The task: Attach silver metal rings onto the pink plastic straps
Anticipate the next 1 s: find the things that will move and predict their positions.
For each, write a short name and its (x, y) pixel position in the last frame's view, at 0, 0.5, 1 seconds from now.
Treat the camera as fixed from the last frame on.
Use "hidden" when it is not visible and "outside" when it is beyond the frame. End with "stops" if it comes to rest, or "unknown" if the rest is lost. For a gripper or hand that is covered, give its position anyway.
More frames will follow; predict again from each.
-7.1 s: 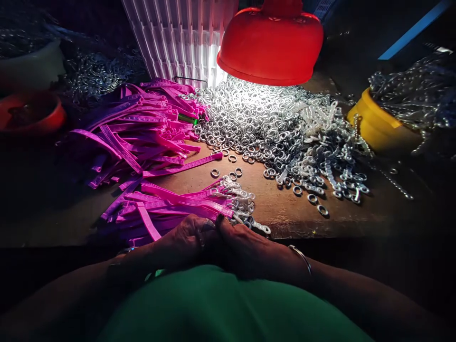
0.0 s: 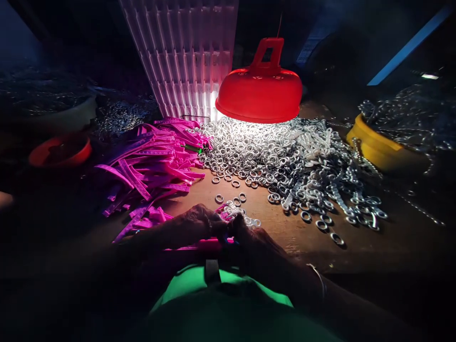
pink plastic strap: hidden (226, 244) (235, 268)

